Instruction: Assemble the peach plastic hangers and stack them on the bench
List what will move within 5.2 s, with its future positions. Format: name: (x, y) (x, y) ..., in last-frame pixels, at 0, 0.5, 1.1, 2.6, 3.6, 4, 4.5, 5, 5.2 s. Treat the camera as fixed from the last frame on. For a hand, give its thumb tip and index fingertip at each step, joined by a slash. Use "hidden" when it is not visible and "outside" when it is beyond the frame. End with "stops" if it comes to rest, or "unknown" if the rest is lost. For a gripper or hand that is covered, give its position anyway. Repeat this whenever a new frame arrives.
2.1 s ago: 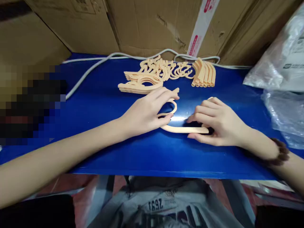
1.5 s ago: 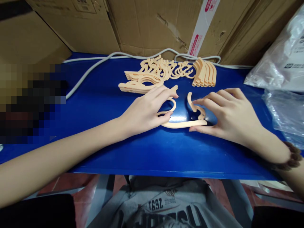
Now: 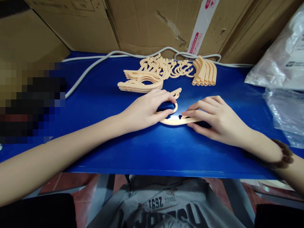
peach folding plastic hanger: (172, 113) (174, 113) (175, 113) (181, 116) (182, 109) (182, 102) (142, 71) (143, 74) (143, 74)
left hand: (172, 110)/(176, 106) (167, 107)/(180, 106) (168, 102)/(173, 102) (176, 128)/(180, 101) (173, 121)/(183, 94) (169, 112)/(182, 85) (137, 80)/(139, 49) (135, 85)/(143, 65) (138, 86)/(144, 65)
right hand: (191, 124)/(183, 117) (191, 121)/(182, 116) (191, 118)/(183, 106) (188, 133)/(179, 103) (198, 105)/(207, 116) (216, 87)/(202, 109) (191, 117)/(187, 107) (192, 116)/(188, 107) (192, 115)/(188, 107)

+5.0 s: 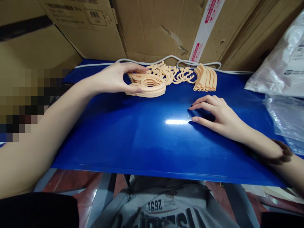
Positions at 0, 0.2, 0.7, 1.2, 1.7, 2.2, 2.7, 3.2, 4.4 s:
left hand: (140, 90)/(147, 72) (142, 91)/(148, 72) (143, 90)/(147, 72) (146, 91)/(147, 72) (145, 91)/(147, 72) (147, 94)/(147, 71) (145, 95)/(147, 71) (145, 94)/(147, 71) (175, 129)/(181, 112)

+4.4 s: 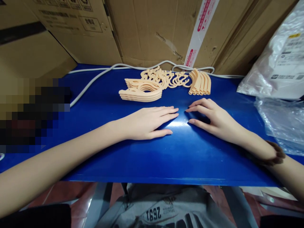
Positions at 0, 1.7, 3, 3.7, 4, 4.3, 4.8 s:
curved peach hanger arm: (208, 82) (212, 82) (189, 123) (187, 126) (186, 125) (184, 122) (184, 123)
curved peach hanger arm: (205, 82) (209, 82) (188, 118) (187, 122) (187, 121) (185, 119) (185, 118)
left hand: (171, 133)/(177, 116) (172, 132)/(178, 115) (171, 118)/(169, 117) (170, 120)/(172, 116) (169, 120)/(170, 114) (167, 124)/(174, 117) (168, 124)/(177, 122)
right hand: (190, 122)/(185, 113) (207, 80)/(208, 78) (181, 122)/(181, 114) (181, 127)/(178, 113) (189, 128)/(180, 113) (186, 124)/(179, 114) (184, 123)/(179, 114)

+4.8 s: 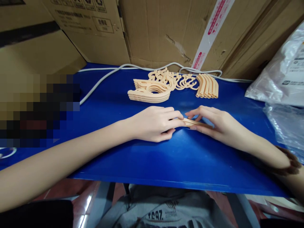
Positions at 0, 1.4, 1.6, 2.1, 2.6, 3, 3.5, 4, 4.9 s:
peach plastic hanger hook: hidden (186, 73) (191, 94) (188, 113) (195, 100) (196, 108) (199, 102) (203, 100) (202, 103)
left hand: (175, 127)/(185, 125) (184, 131)/(185, 128) (196, 115)/(188, 116) (191, 116)/(181, 124) (187, 107)/(181, 116) (186, 108)/(179, 116) (187, 112)/(177, 115) (184, 133)/(184, 126) (183, 127)/(178, 125)
right hand: (192, 127)/(187, 117) (189, 82)/(191, 83) (192, 97)/(192, 98) (194, 120)/(194, 121) (195, 122)/(190, 116) (197, 112)/(195, 111) (196, 111)/(198, 117) (196, 107)/(197, 111) (194, 110)/(195, 114)

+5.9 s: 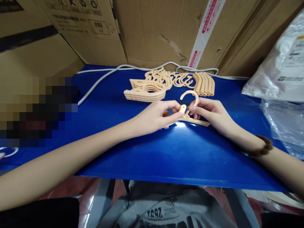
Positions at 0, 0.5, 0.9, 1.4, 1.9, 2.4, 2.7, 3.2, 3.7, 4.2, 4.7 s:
curved peach hanger arm: (166, 115) (158, 112) (160, 114) (160, 112) (163, 112) (166, 112) (166, 110) (167, 110) (166, 110) stops
left hand: (185, 114)/(179, 118) (175, 115)/(167, 118) (177, 118)/(168, 117) (176, 113)/(171, 114) (176, 115)/(173, 117) (179, 114)/(178, 112) (179, 114)/(179, 110) (179, 113)/(183, 109) (179, 114)/(184, 108) (181, 115)/(183, 109) (177, 114)/(181, 107)
right hand: (188, 109)/(189, 113) (188, 108)/(190, 111) (191, 107)/(191, 95) (191, 106)/(192, 92) (193, 105)/(193, 89) (194, 104)/(195, 89) (193, 105)/(194, 89) (194, 104)/(193, 90) (193, 105)/(192, 92) (192, 107)/(196, 92) (192, 106)/(192, 90)

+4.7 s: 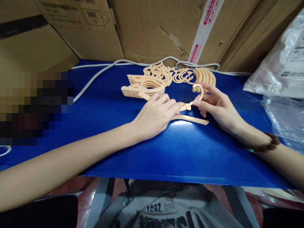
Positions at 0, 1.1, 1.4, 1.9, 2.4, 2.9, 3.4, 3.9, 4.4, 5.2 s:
curved peach hanger arm: (164, 106) (164, 108) (163, 109) (163, 109) (159, 107) (158, 117) (162, 120) (162, 124) (160, 124) (159, 122)
curved peach hanger arm: (187, 118) (187, 118) (187, 118) (187, 118) (187, 118) (187, 121) (189, 121) (190, 120) (194, 121) (194, 119)
peach plastic hanger hook: (201, 95) (200, 97) (200, 97) (199, 98) (198, 99) (194, 91) (190, 95) (184, 96) (182, 95) (180, 97)
left hand: (177, 111)/(182, 104) (177, 113)/(181, 105) (177, 114)/(181, 107) (176, 113)/(180, 106) (179, 113)/(177, 110) (180, 114)/(179, 112) (184, 112)/(181, 116) (180, 109)/(182, 113) stops
right hand: (193, 103)/(193, 86) (196, 102)/(191, 86) (196, 103)/(191, 86) (194, 104)/(190, 87) (192, 106)/(189, 88) (185, 115)/(182, 88) (182, 125)/(178, 123) (183, 121)/(182, 123) (184, 122)/(185, 121) (183, 120)/(190, 122)

